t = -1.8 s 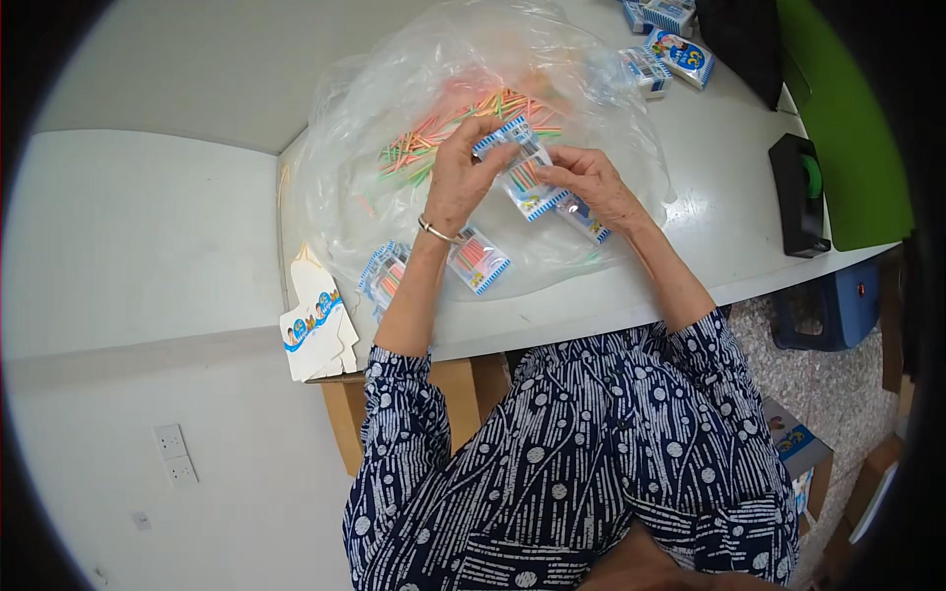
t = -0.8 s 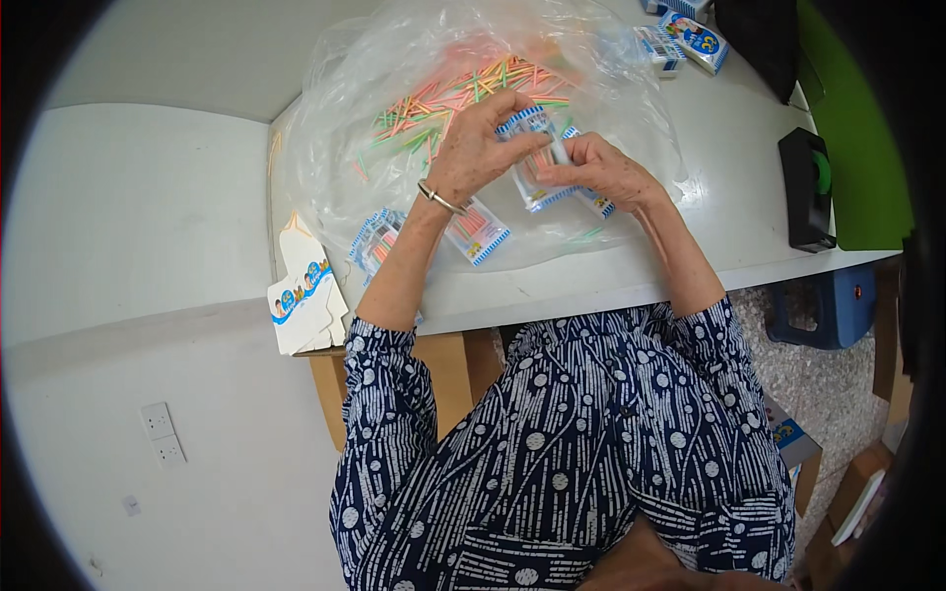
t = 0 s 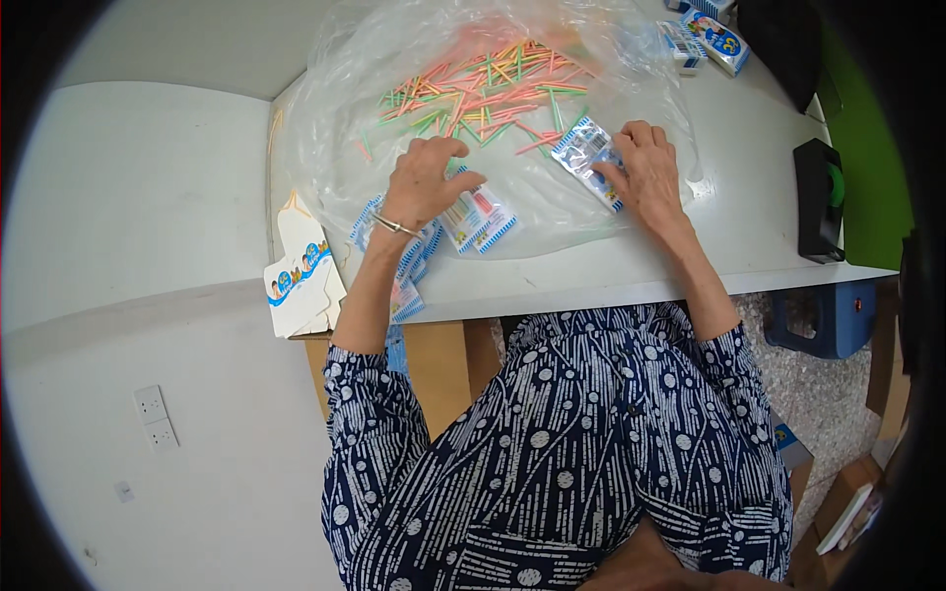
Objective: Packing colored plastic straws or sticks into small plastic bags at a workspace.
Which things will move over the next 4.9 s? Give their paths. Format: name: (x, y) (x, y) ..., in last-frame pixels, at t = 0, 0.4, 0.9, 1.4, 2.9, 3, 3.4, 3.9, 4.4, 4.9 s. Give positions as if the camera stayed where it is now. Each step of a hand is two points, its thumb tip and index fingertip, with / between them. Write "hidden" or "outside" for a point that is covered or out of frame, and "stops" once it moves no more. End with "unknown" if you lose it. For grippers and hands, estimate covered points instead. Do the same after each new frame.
small blue-striped plastic bag: (590, 161) (592, 162) (566, 171) (558, 164) (632, 17) (630, 16) (638, 20) (573, 40) (562, 49) (551, 43)
bunch of colored straws: hidden hidden hidden hidden (552, 37) (549, 36) (527, 37) (479, 46) (520, 64) (494, 59)
left hand: (473, 180)/(461, 154) (577, 146)/(563, 123) (555, 149)/(553, 142) (518, 112)/(523, 111) (574, 51)/(567, 30) (571, 49)/(564, 30) (534, 55)/(529, 45) (477, 26)/(494, 27) (533, 50)/(520, 38) (490, 38)/(499, 36)
right hand: (607, 162)/(618, 144) (605, 151)/(611, 138) (572, 160)/(579, 165) (567, 164)/(586, 174) (642, 31)/(627, 27) (640, 31)/(626, 26) (632, 30)/(618, 28) (579, 46)/(565, 39) (558, 53)/(547, 45) (563, 46)/(552, 38)

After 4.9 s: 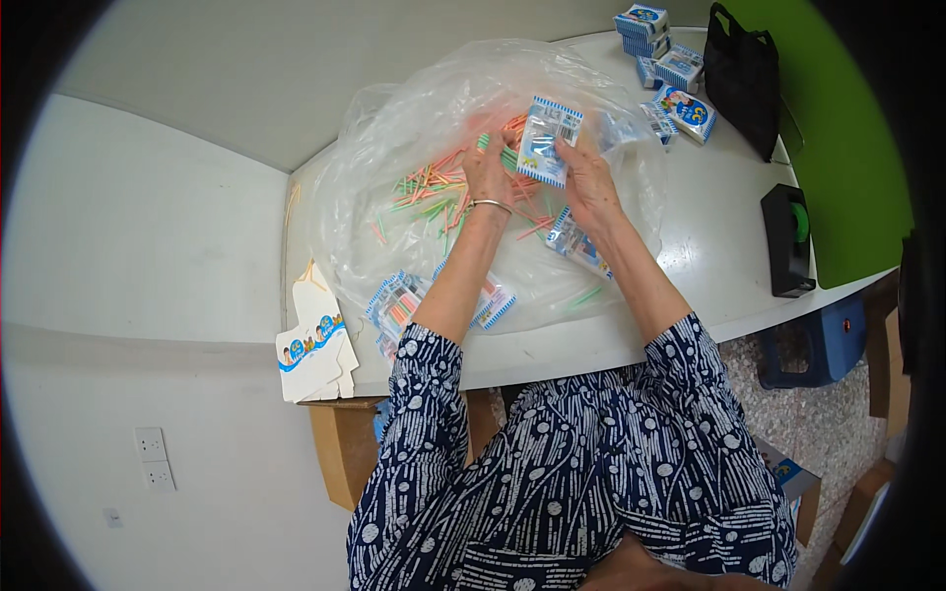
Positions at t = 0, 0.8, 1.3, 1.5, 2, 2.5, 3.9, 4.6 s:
small blue-striped plastic bag: (548, 142) (551, 211) (563, 221) (563, 227) (552, 231) (550, 237) (478, 292) (478, 292)
bunch of colored straws: (500, 151) (498, 151) (524, 179) (540, 189) (554, 235) (550, 243) hidden hidden
left hand: (496, 131)/(504, 128) (482, 117)/(507, 125) (525, 156)/(544, 163) (545, 183)/(555, 182) (552, 220)/(541, 180) (547, 225)/(548, 190) (570, 223)/(558, 210) (550, 214)/(549, 209)
right hand: (559, 139)/(549, 131) (563, 211)/(564, 229) (567, 218)/(567, 236) (569, 218)/(564, 232) (564, 222)/(559, 235) (562, 240)/(559, 245) (591, 229)/(595, 213) (574, 235)/(574, 242)

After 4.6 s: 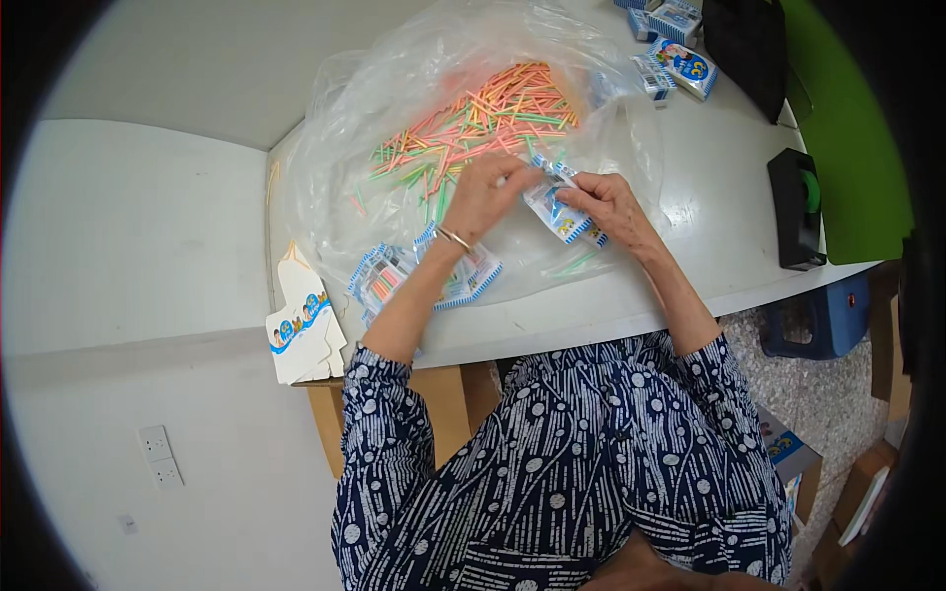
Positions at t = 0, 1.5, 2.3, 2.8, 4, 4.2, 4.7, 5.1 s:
small blue-striped plastic bag: (557, 201) (540, 218) (537, 214) (562, 111) (530, 111) (504, 128) (498, 146) (520, 150)
bunch of mostly pink straws: hidden hidden (505, 76) (469, 104) (449, 105) (454, 95) (431, 104) (428, 104)
left hand: (533, 175)/(532, 170) (522, 104)/(513, 91) (513, 87)/(504, 75) (458, 87)/(470, 84) (444, 76)/(470, 77) (463, 74)/(490, 79) (422, 75)/(442, 84) (413, 78)/(435, 86)
right hand: (561, 197)/(561, 204) (550, 212)/(564, 215) (549, 208)/(563, 210) (558, 118)/(543, 116) (537, 116)/(528, 112) (512, 131)/(503, 135) (505, 144)/(502, 144) (529, 148)/(527, 152)

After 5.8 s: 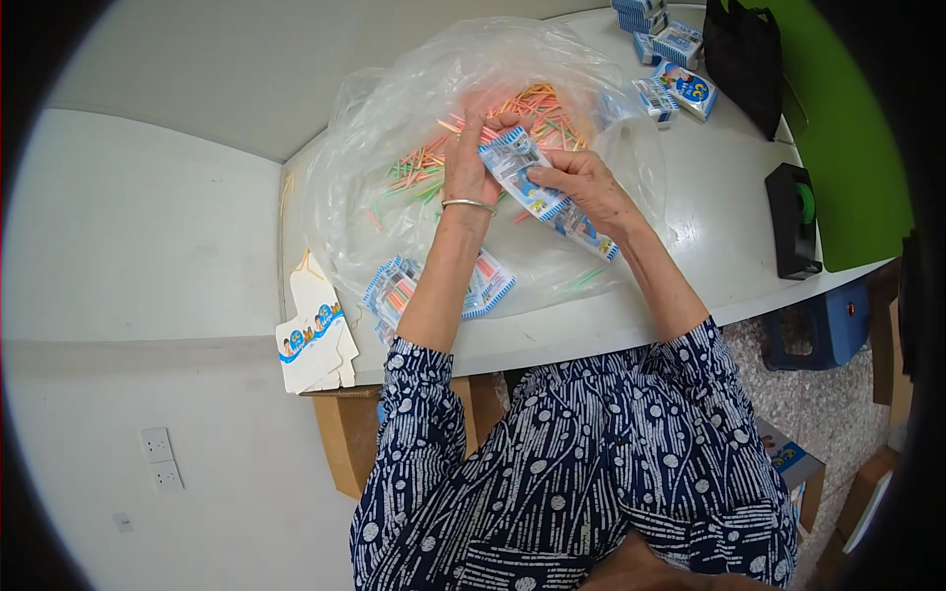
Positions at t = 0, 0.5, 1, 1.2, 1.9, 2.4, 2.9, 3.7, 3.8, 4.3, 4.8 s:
small blue-striped plastic bag: (525, 173) (575, 135) (250, 161) (335, 145) (553, 202) (560, 209) (559, 209) (547, 225) (553, 233) (521, 247) (523, 248)
bunch of mostly pink straws: (473, 131) (463, 154) (490, 174) (502, 182) (471, 144) (508, 163) (560, 212) (553, 224) (554, 234) (525, 251) (528, 251)
left hand: (473, 109)/(505, 116) (442, 128)/(459, 121) (484, 143)/(497, 130) (475, 154)/(486, 139) (447, 113)/(476, 121) (518, 139)/(549, 147) (554, 195)/(538, 152) (555, 212)/(552, 181) (557, 222)/(555, 189) (526, 237)/(524, 202) (526, 239)/(524, 204)
right hand: (535, 174)/(527, 177) (585, 142)/(576, 153) (244, 173)/(256, 173) (320, 156)/(330, 159) (564, 206)/(561, 215) (570, 213)/(562, 220) (573, 203)/(556, 195) (551, 243)/(544, 240) (549, 250)/(545, 250) (523, 272)/(522, 271) (521, 269)/(525, 270)

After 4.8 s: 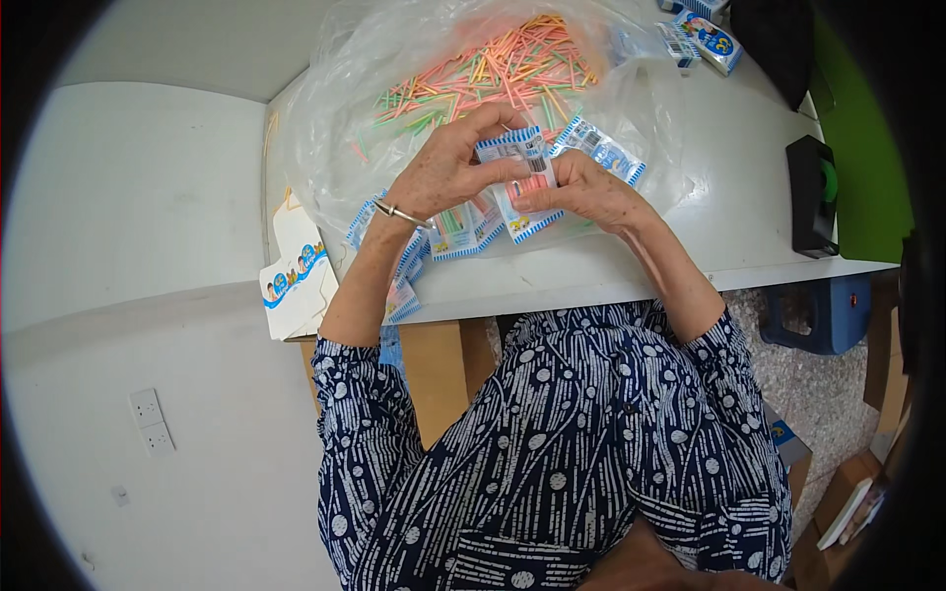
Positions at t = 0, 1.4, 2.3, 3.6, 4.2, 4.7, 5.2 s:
small blue-striped plastic bag: (520, 183) (470, 216) stops
small blue-striped plastic bag: (599, 157) (591, 159) (575, 168) (557, 171) (573, 129) (580, 60) (560, 58)
bunch of mostly pink straws: hidden hidden hidden (502, 40) (465, 21) (538, 68) (493, 64)
left hand: (524, 172)/(523, 134) (562, 150)/(550, 126) (549, 138)/(548, 132) (496, 49)/(490, 41) (487, 29)/(493, 36) (548, 51)/(552, 48) (485, 39)/(504, 40)
right hand: (518, 205)/(522, 207) (603, 153)/(613, 144) (583, 154)/(584, 160) (565, 165)/(576, 169) (587, 129)/(578, 138) (572, 66)/(558, 56) (569, 64)/(558, 62)

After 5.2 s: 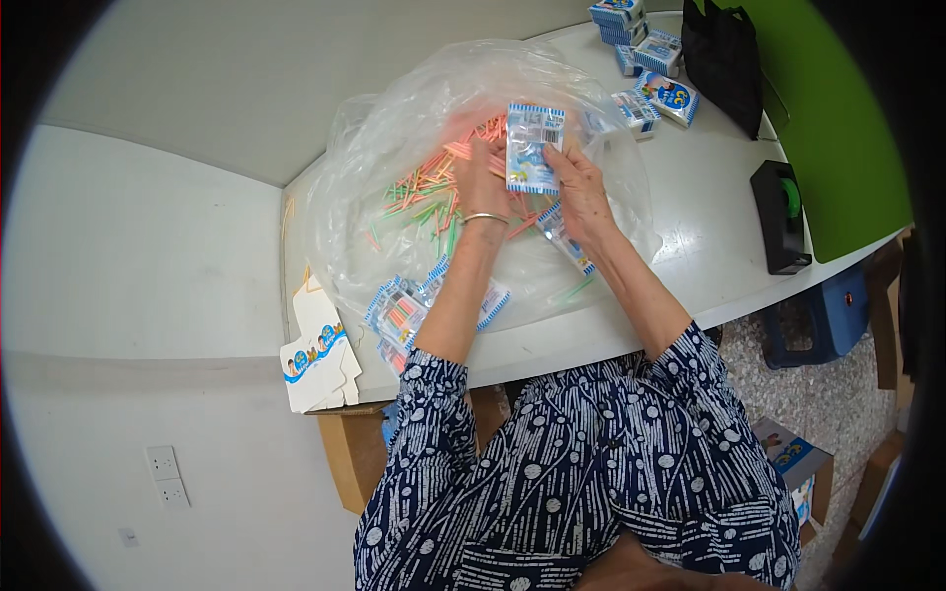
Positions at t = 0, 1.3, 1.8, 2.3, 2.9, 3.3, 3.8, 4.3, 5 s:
small blue-striped plastic bag: (534, 148) (540, 211) (532, 210) (535, 219) (526, 236) (451, 306) (462, 306) stops
small blue-striped plastic bag: (568, 239) (568, 239) (568, 239) (568, 239) (568, 239) (568, 239) (564, 230) (562, 242) (547, 249)
bunch of mostly pink straws: (480, 157) (530, 195) (541, 209) (540, 222) (528, 239) hidden hidden hidden hidden
left hand: (472, 134)/(488, 133) (526, 180)/(516, 152) (536, 193)/(525, 163) (539, 208)/(529, 175) (526, 220)/(521, 191) (442, 267)/(430, 245) (555, 210)/(542, 187) (546, 221)/(543, 220) (485, 144)/(465, 142)
right hand: (543, 149)/(534, 148) (556, 201)/(547, 204) (544, 217)/(536, 217) (541, 233)/(536, 230) (534, 251)/(532, 246) (586, 232)/(596, 211) (587, 219)/(588, 203) (569, 232)/(568, 229) (556, 244)/(562, 244)

